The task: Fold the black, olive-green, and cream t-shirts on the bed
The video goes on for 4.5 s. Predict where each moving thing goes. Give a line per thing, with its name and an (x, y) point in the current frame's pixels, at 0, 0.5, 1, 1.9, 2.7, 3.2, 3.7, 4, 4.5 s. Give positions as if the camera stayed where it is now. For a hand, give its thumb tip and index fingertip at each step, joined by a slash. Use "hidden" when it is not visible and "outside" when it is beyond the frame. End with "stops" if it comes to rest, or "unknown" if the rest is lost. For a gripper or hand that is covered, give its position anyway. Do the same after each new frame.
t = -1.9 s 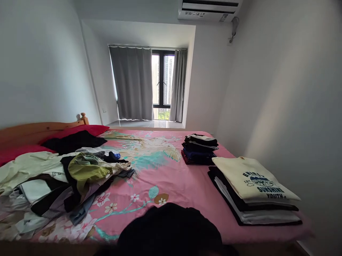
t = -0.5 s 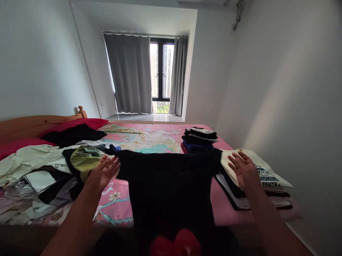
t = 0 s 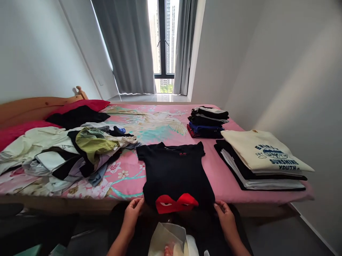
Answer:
black t-shirt with red heart print: (175, 178) (177, 184) (175, 181) (176, 176) (174, 178) (180, 153) (186, 125) (178, 149) (162, 171)
left hand: (145, 199)/(144, 201) (145, 204)/(145, 205) (142, 194)/(150, 194) (131, 195)/(126, 198) (114, 203)/(121, 189) unknown
right hand: (214, 205)/(214, 202) (215, 213)/(217, 208) (214, 215)/(210, 205) (233, 198)/(236, 199) (246, 199)/(241, 191) unknown

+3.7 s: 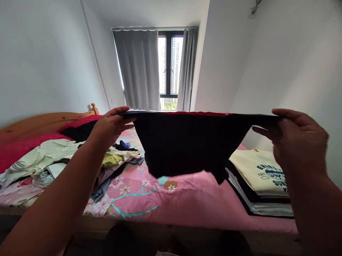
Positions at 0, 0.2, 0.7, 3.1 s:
black t-shirt with red heart print: (190, 142) (182, 165) (167, 187) (172, 196)
right hand: (276, 123)/(270, 116) (229, 186)/(223, 180) (189, 235)/(184, 234) (213, 188)/(215, 189)

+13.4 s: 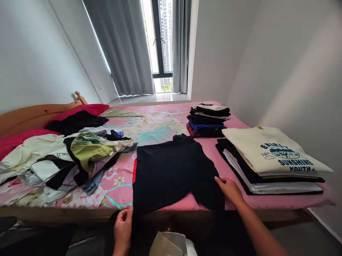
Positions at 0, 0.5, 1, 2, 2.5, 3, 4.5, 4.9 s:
black t-shirt with red heart print: (175, 175) (171, 182) (169, 179) (164, 184) (167, 176) (167, 177) (163, 174) (163, 174)
left hand: (131, 207)/(130, 211) (134, 210)/(130, 223) (135, 212)/(130, 220) (130, 201)/(131, 200) (138, 173)/(136, 173) (135, 176)/(134, 176) (161, 175)/(162, 167) (146, 193)/(140, 182)
right hand: (216, 177)/(218, 185) (220, 179)/(220, 185) (217, 178)/(221, 188) (224, 186)/(226, 189) (210, 168)/(207, 165) (210, 173)/(208, 167) (194, 168)/(194, 162) (193, 174)/(196, 165)

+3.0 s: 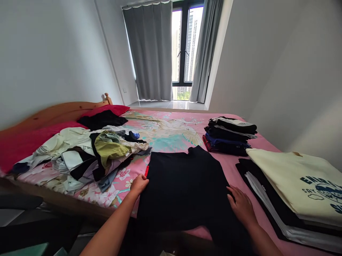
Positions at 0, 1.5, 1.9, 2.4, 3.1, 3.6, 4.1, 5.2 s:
black t-shirt with red heart print: (186, 192) (184, 188) (184, 188) (184, 188) (187, 206) (192, 207) (194, 230) (189, 186)
left hand: (147, 180)/(146, 180) (174, 184)/(175, 176) (157, 201)/(151, 187) unknown
right hand: (229, 195)/(227, 187) (211, 185)/(211, 178) (209, 192)/(213, 182) unknown

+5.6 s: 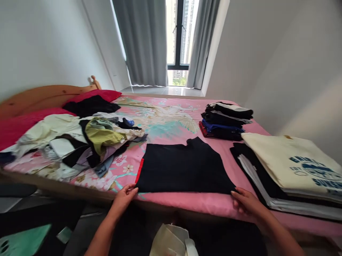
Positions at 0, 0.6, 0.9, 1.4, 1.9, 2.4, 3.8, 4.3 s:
left hand: (138, 188)/(136, 186) (139, 187)/(135, 186) (141, 176)/(143, 166) (147, 173)/(139, 177) (145, 179)/(136, 183) (142, 184)/(137, 189) (157, 174)/(159, 173) (203, 186)/(211, 182)
right hand: (229, 191)/(230, 187) (227, 192)/(231, 198) (226, 190)/(231, 198) (226, 190)/(231, 196) (227, 185)/(231, 191) (233, 191)/(237, 199) (239, 193)/(235, 185) (242, 199)/(238, 194)

